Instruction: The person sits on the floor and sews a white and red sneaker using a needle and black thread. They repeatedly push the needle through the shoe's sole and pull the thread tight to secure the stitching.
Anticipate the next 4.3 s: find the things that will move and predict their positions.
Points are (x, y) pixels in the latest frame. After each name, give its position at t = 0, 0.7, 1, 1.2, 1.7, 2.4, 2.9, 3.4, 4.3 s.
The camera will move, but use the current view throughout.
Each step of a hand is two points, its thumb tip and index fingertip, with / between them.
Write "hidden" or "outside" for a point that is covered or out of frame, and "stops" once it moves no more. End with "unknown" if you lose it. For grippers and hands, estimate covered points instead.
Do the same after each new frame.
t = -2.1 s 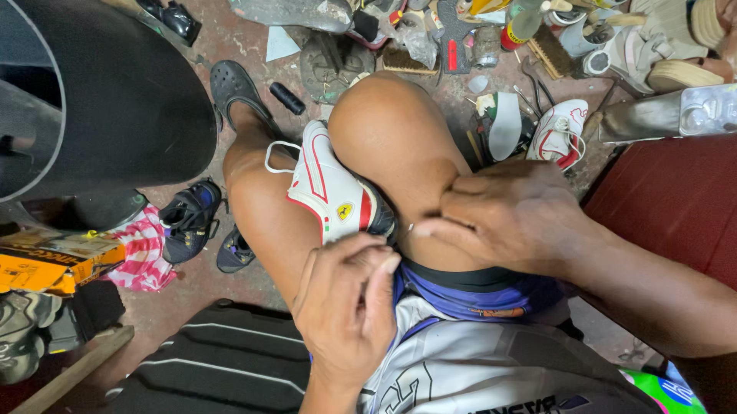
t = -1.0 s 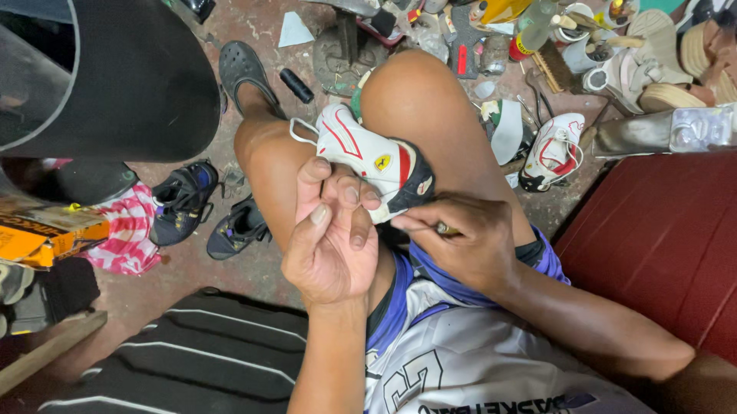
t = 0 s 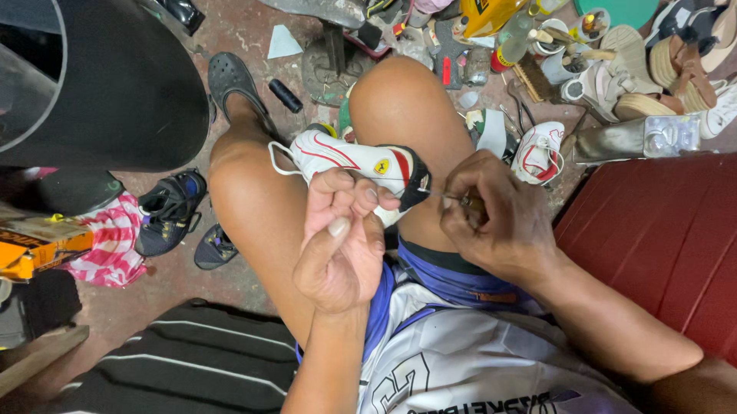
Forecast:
white and red sneaker with yellow badge: (359, 164) (363, 160) (364, 160) (359, 166) (350, 158) (351, 158) (351, 179) (357, 172) (369, 166)
sewing awl with brass handle: (464, 201) (451, 201) (466, 196) (480, 181) (392, 206) (461, 216) (472, 189) (463, 186) (475, 192)
black thread: (403, 187) (405, 189) (411, 190) (439, 207) (397, 239) (446, 174) (434, 200) (459, 133) (468, 140)
left hand: (339, 224)/(348, 185) (336, 217)/(343, 181) (339, 216)/(341, 176) (362, 206)/(362, 174) (430, 233)/(375, 157) (440, 234)/(375, 146) (313, 223)/(319, 207) (386, 210)/(379, 217) (381, 206)/(385, 229)
right hand: (448, 202)/(462, 188) (433, 207)/(442, 192) (453, 218)/(451, 205) (478, 206)/(472, 198) (405, 217)/(410, 203) (478, 206)/(457, 175) (451, 225)/(429, 170) (413, 229)/(417, 172) (423, 227)/(432, 176)

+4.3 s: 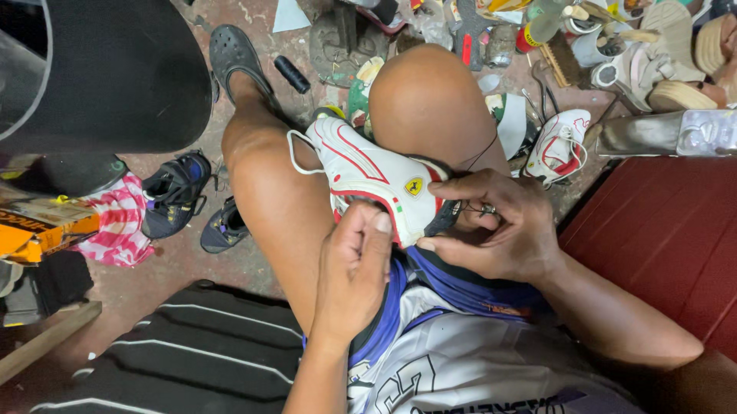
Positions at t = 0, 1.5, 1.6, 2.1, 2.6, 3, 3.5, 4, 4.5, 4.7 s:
white and red sneaker with yellow badge: (374, 175) (363, 188) (362, 187) (357, 193) (365, 191) (367, 190) (356, 191) (353, 188) (353, 186) (348, 180)
sewing awl with brass handle: (486, 209) (483, 226) (502, 226) (513, 210) (469, 228) (522, 195) (572, 164) (468, 241) (427, 228) (444, 224)
black thread: (481, 152) (460, 159) (455, 165) (453, 230) (420, 140) (427, 132) (483, 191) stops
left hand: (386, 219)/(388, 242) (385, 228)/(392, 228) (384, 228)/(389, 228) (377, 232)/(370, 219) (390, 232)/(397, 230) (361, 233)/(381, 212) (366, 236)/(370, 209) (355, 233)/(361, 197) (371, 233)/(372, 206) (402, 241)/(392, 218)
right hand: (429, 241)/(440, 190) (442, 274)/(440, 154) (464, 271)/(460, 160) (478, 223)/(487, 226) (438, 230)/(450, 239) (461, 209)/(462, 229) (613, 132)/(579, 143) (459, 247)/(426, 229) (472, 241)/(439, 216) (492, 240)/(454, 214)

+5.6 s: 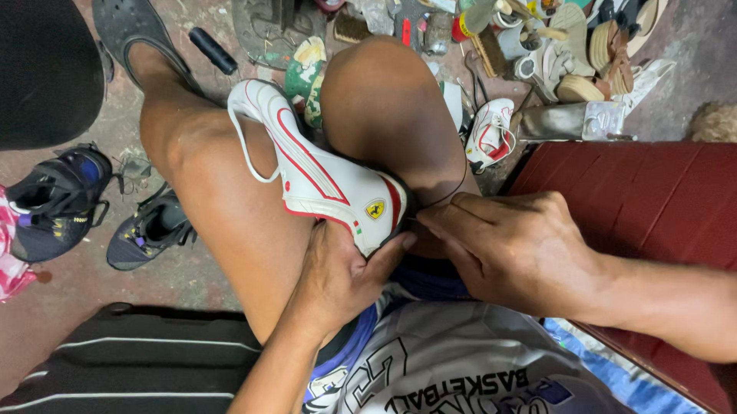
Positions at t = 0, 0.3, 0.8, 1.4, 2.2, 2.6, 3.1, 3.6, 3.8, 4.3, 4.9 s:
white and red sneaker with yellow badge: (320, 173) (319, 173) (322, 171) (321, 179) (327, 168) (335, 166) (329, 171) (320, 165) (323, 168) (314, 161) (311, 171)
sewing awl with brass handle: (415, 217) (413, 218) hidden hidden (492, 198) (487, 203) (435, 224) (430, 216) (430, 219) (428, 216) (451, 200)
black thread: (454, 190) (454, 190) (454, 190) (450, 204) (446, 224) (448, 225) (425, 232) (461, 164) (458, 165) (450, 173) (438, 181)
left hand: (405, 241)/(387, 210) (406, 239)/(383, 209) (404, 239)/(377, 206) (404, 244)/(372, 215) (394, 242)/(393, 233) (305, 249)/(330, 251) (365, 231)/(375, 231) (358, 235)/(345, 257) (366, 233)/(352, 256) (364, 237)/(360, 250) (336, 235)/(354, 223)
right hand: (446, 238)/(430, 213) (443, 240)/(426, 213) (428, 246)/(436, 228) (426, 231)/(430, 218) (470, 209)/(466, 200) (459, 211)/(453, 200) (452, 231)/(447, 223) (458, 228)/(452, 215) (442, 230)/(445, 214) (431, 230)/(462, 214) (476, 208)/(457, 200)

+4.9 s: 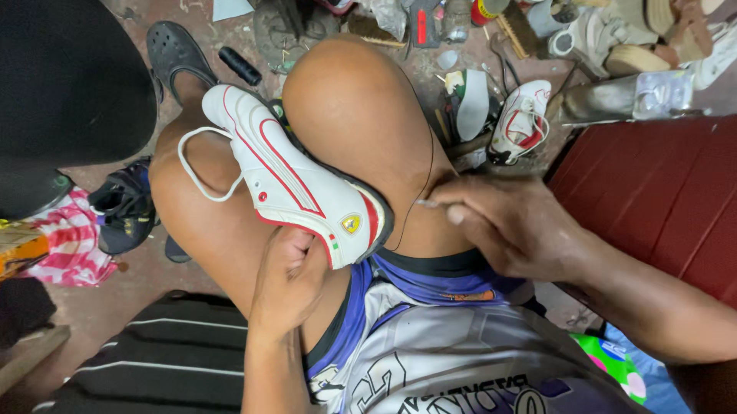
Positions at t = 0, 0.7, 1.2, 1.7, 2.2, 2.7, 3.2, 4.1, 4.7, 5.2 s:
sewing awl with brass handle: (431, 204) (397, 224) (391, 229) (382, 224) (442, 224) (461, 213) (459, 215) (409, 218) (443, 200) (472, 220)
black thread: (424, 184) (430, 180) (430, 180) (430, 180) (328, 265) (425, 233) (424, 235) (444, 163) (430, 186) (411, 231)
left hand: (327, 239)/(345, 227) (334, 232)/(342, 213) (348, 235)/(350, 216) (356, 233)/(354, 214) (293, 275)/(293, 252) (363, 243)/(360, 233) (325, 240)/(340, 244) (352, 239)/(340, 261) (350, 241)/(344, 258) (328, 271)/(311, 252)
right hand: (456, 211)/(438, 203) (438, 234)/(405, 213) (438, 242)/(401, 220) (406, 239)/(398, 227) (420, 231)/(420, 220) (427, 224)/(435, 215) (429, 221)/(429, 217) (431, 231)/(427, 213) (421, 226)/(475, 206) (444, 238)/(488, 220)

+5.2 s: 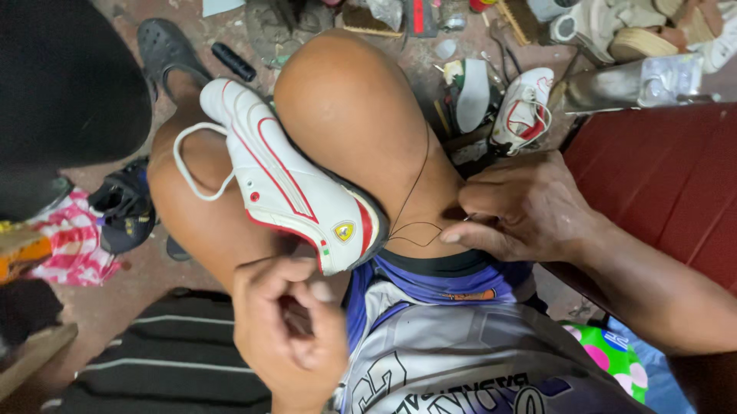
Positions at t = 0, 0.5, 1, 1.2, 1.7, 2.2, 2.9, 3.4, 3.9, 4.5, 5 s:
white and red sneaker with yellow badge: (294, 181) (294, 181) (294, 174) (297, 167) (294, 170) (303, 178) (312, 175) (307, 176) (314, 191) stops
sewing awl with brass handle: (474, 217) (434, 265) (442, 230) (383, 244) (468, 157) (462, 219) (429, 231) (432, 223) (459, 235) (478, 212) (444, 169)
black thread: (412, 228) (408, 196) (397, 257) (387, 264) (425, 184) (417, 192) (273, 262) (229, 271) (416, 198) (419, 237) (399, 173)
left hand: (325, 274)/(308, 256) (370, 260)/(362, 248) (413, 264)/(371, 205) (419, 266)/(360, 204) (429, 264)/(342, 189) (285, 252)/(296, 231) (189, 283)/(178, 341) (335, 254)/(335, 233) (354, 243)/(355, 237) (347, 246)/(351, 230) (350, 240)/(355, 252)
right hand: (445, 236)/(491, 218) (425, 303)/(415, 233) (426, 263)/(424, 246) (394, 245)/(399, 233) (505, 172)/(494, 163) (459, 244)/(423, 197) (372, 262)/(374, 208) (381, 261)/(383, 204) (434, 272)/(408, 175) (443, 234)/(462, 232) (427, 190)/(436, 208)

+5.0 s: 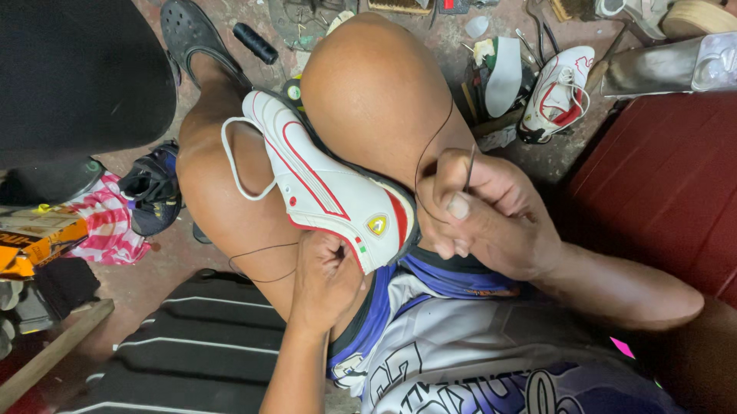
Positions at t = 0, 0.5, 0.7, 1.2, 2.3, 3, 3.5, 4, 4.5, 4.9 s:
white and red sneaker with yellow badge: (328, 184) (335, 191) (325, 182) (319, 194) (324, 184) (316, 175) (318, 170) (338, 179) stops
sewing awl with brass handle: (470, 175) (462, 163) (451, 170) hidden (414, 237) (400, 230) (447, 221) (494, 211) (502, 201) (509, 210)
black thread: (419, 170) (413, 179) (414, 165) (260, 255) (260, 255) (260, 255) (260, 255) (250, 299) (248, 292) (260, 278)
left hand: (366, 237)/(371, 250) (351, 251)/(366, 239) (368, 249)/(362, 219) (330, 255)/(327, 213) (413, 267)/(366, 210) (410, 248)/(375, 208) (408, 240)/(370, 195) (225, 324)/(225, 331) (336, 280)/(311, 272) (316, 276)/(339, 276)
right hand: (451, 197)/(459, 214) (434, 182)/(455, 205) (433, 189)/(455, 221) (498, 223)/(470, 207) (457, 249)/(425, 232) (427, 246)/(411, 225) (409, 227)/(424, 225) (456, 220)/(461, 214) (465, 214)/(469, 207) (464, 214)/(458, 210)

